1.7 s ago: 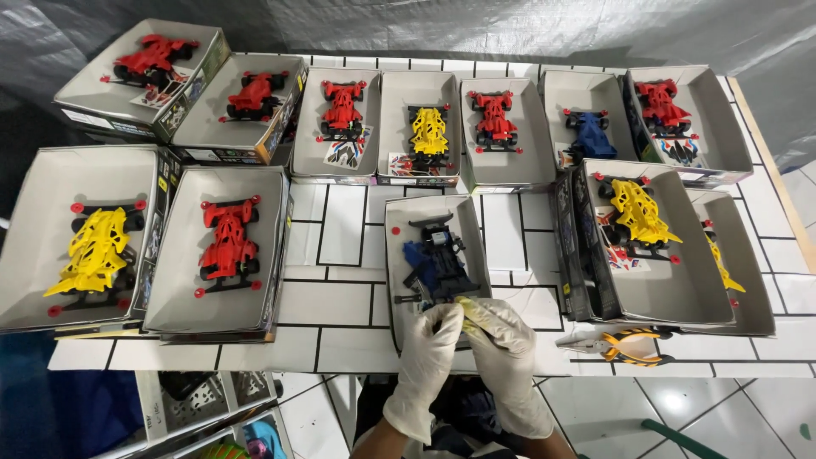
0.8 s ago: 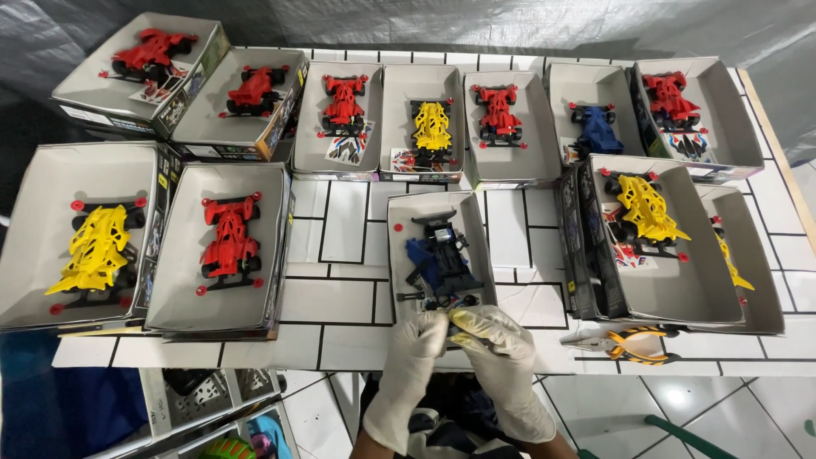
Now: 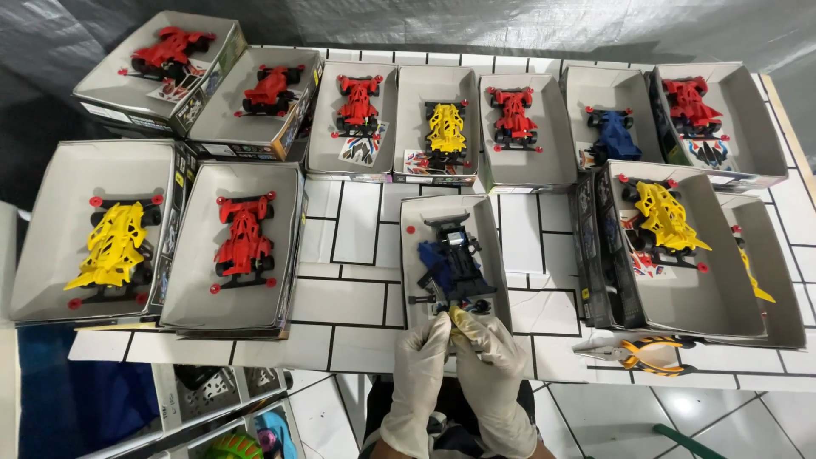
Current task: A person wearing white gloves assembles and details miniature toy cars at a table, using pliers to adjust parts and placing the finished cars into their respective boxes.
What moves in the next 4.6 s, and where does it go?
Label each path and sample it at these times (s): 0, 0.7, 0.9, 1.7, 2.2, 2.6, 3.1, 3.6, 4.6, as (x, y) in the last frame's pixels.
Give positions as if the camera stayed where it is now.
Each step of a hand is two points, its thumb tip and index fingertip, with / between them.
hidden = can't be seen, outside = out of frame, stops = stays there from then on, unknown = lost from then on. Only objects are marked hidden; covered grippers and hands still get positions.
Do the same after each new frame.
small motor and gear part: (453, 321) (455, 312) (442, 320) (450, 328) (470, 325) (480, 323) (479, 311) (460, 314) hidden
left hand: (447, 317)/(425, 350) (444, 311)/(422, 346) (434, 320)/(420, 356) (439, 319)/(447, 284) (465, 327)/(473, 309) (477, 317)/(481, 313) (472, 313)/(476, 313) (453, 318)/(455, 331) (445, 278)/(428, 265)
right hand: (454, 325)/(461, 320) (459, 319)/(467, 311) (453, 317)/(448, 313) (436, 335)/(447, 313) (466, 335)/(476, 315) (478, 331)/(492, 319) (490, 324)/(485, 336) (466, 318)/(468, 327) (459, 237)/(457, 224)

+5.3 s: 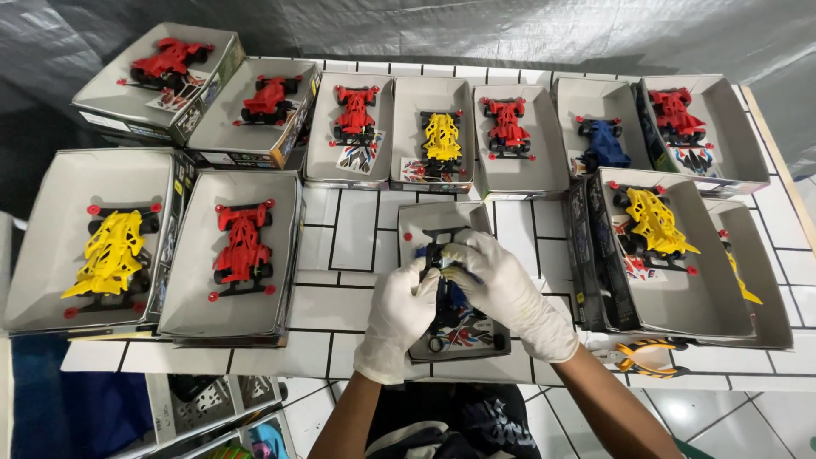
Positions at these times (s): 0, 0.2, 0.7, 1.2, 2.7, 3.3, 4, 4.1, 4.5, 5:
black toy car chassis: (437, 265) (431, 276) (431, 281) (444, 291) (435, 299) (446, 305) (461, 245) (467, 239) (466, 231) (470, 265)
left hand: (436, 274)/(431, 265) (425, 273)/(423, 267) (425, 274)/(418, 270) (439, 286)/(428, 274) (427, 284)/(422, 278) (436, 292)/(430, 282) (433, 245)/(427, 243) (433, 221)/(427, 230) (440, 224)/(441, 222) (457, 264)/(438, 250)
right hand: (450, 270)/(450, 257) (454, 271)/(456, 261) (467, 299)/(463, 281) (452, 278)/(452, 277) (442, 299)/(439, 295) (453, 300)/(453, 301) (484, 278)/(478, 268) (486, 278)/(481, 266) stops

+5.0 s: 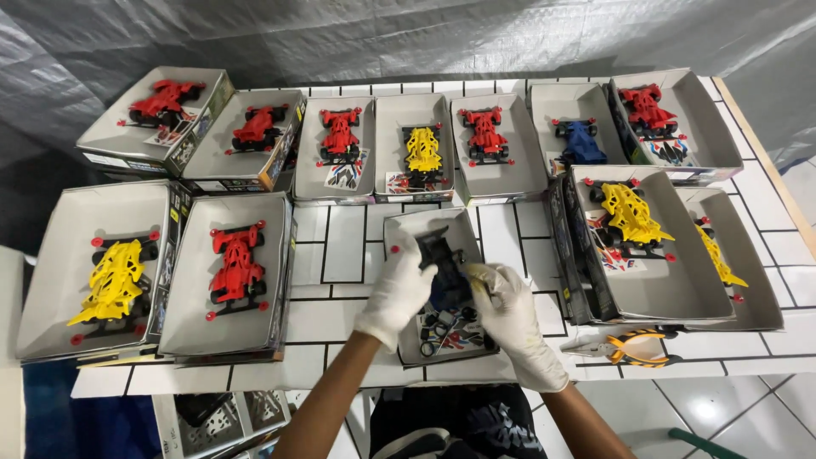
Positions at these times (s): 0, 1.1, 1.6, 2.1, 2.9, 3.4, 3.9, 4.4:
black toy car chassis: (441, 264) (397, 270) (397, 270) (397, 270) (397, 270) (397, 270) hidden hidden
gray box tray with blue car kit: (441, 287) (440, 286) (443, 283) (441, 280) (407, 314) (417, 373) hidden hidden
box lid with blue car picture: hidden hidden hidden (490, 300) (470, 260) (440, 215) (438, 275) (430, 270)
left hand: (440, 267)/(423, 256) (417, 306)/(389, 264) (403, 297)/(385, 259) (390, 251)/(385, 226) (350, 307)/(368, 291) (356, 346)/(368, 332) (376, 275)/(390, 265) (393, 317)/(383, 301)
right hand: (474, 283)/(470, 272) (483, 271)/(489, 269) (489, 264)/(483, 243) (477, 235)/(483, 222) (476, 239)/(465, 232) (492, 213)/(495, 191) (507, 310)/(491, 293) (474, 313)/(479, 286)

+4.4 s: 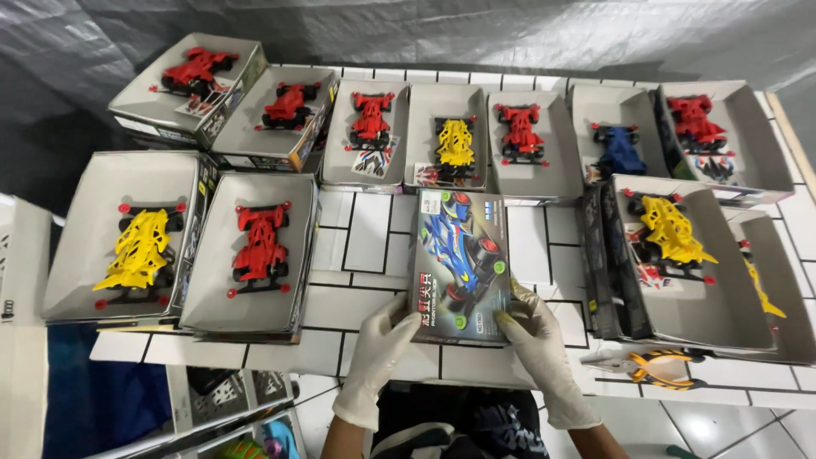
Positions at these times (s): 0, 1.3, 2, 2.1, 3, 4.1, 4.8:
box lid with blue car picture: (459, 266) (459, 261) (461, 263) (461, 264) (460, 265) (372, 267) (356, 268)
left hand: (422, 313)/(409, 294) (414, 337)/(403, 301) (410, 336)/(419, 301) (414, 334)/(420, 307) (439, 359)/(401, 303) (421, 339)/(402, 307) (429, 334)/(414, 311)
right hand: (499, 314)/(506, 286) (496, 347)/(525, 306) (503, 343)/(507, 318) (502, 342)/(508, 319) (506, 347)/(502, 320) (408, 292)/(406, 263) (581, 302)/(574, 283)

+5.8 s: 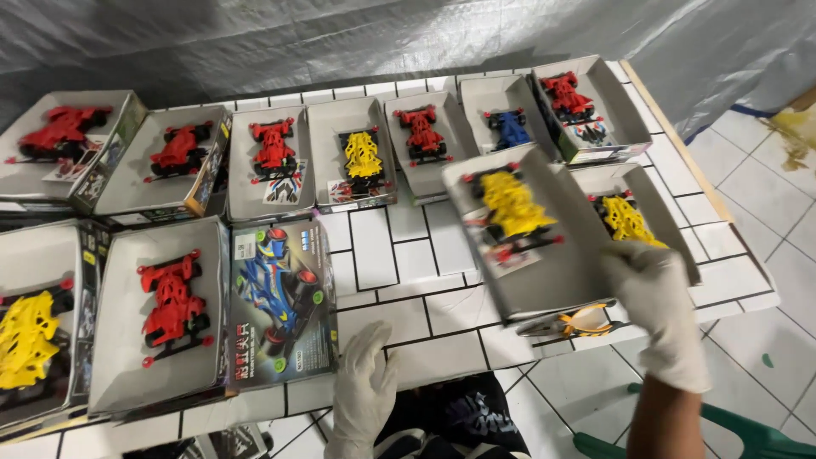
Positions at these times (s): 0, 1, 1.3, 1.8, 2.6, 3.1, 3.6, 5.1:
gray box tray for yellow car: (530, 236) (410, 292) stops
yellow toy car body: (511, 204) (511, 204) (511, 204) (511, 204) (380, 272) (392, 272) (391, 273) (403, 278)
black toy car chassis with wheels: (511, 224) (511, 224) (511, 224) (511, 224) (370, 268) (382, 278) (383, 277) (400, 275)
left hand: (398, 355)/(388, 330) (388, 342)/(370, 305) (381, 313)/(376, 304) (405, 326)/(384, 312) (397, 275)/(374, 256) (407, 277)/(382, 263) (406, 273)/(386, 259) (414, 284)/(405, 268)
right hand: (608, 264)/(592, 260) (420, 288)/(421, 277) (430, 303)/(431, 302) (413, 283)/(425, 281) (388, 291)/(396, 259) (428, 243)/(423, 245) (423, 253)/(421, 252) (404, 263)/(408, 261)

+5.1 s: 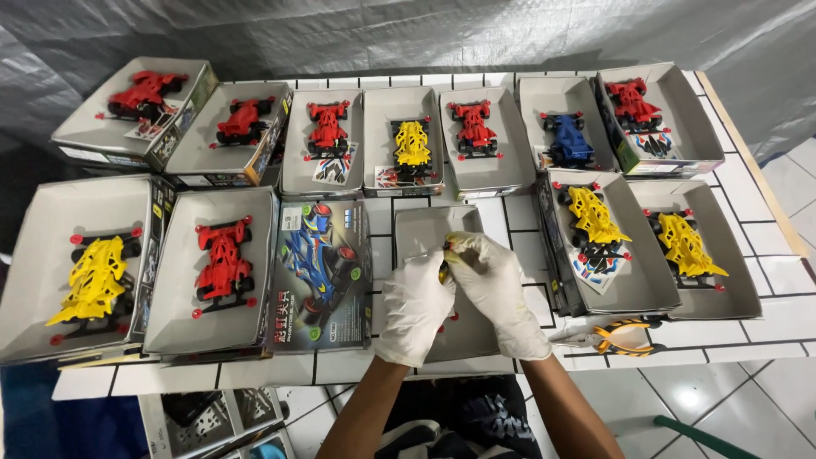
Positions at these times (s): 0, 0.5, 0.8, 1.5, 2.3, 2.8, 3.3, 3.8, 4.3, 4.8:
yellow toy car body: (445, 265) (408, 264) (408, 265) (396, 270) (453, 260) (424, 263) (427, 269) (362, 282) (432, 283) (453, 292)
black toy car chassis with wheels: (446, 260) (402, 274) (403, 276) (385, 284) (420, 270) (427, 252) stops
yellow rear wing piece: hidden (429, 285) (436, 285) (424, 288) (478, 288) (456, 301) (458, 307) (599, 322) (472, 285) (477, 304)
left hand: (451, 275)/(443, 259) (396, 238)/(367, 241) (394, 247)/(378, 247) (356, 236)/(368, 247) (417, 246)/(419, 225) (428, 269)/(428, 257) (451, 285)/(439, 276) (386, 284)/(377, 265) (441, 289)/(428, 263) (438, 288)/(440, 275)
right hand: (445, 253)/(449, 251) (464, 277)/(463, 272) (425, 295)/(439, 289) (415, 311)/(435, 269) (454, 312)/(486, 270) (448, 303)/(454, 315) (464, 317)/(479, 334) (590, 332)/(595, 327) (460, 310)/(463, 306) (461, 315)/(464, 294)

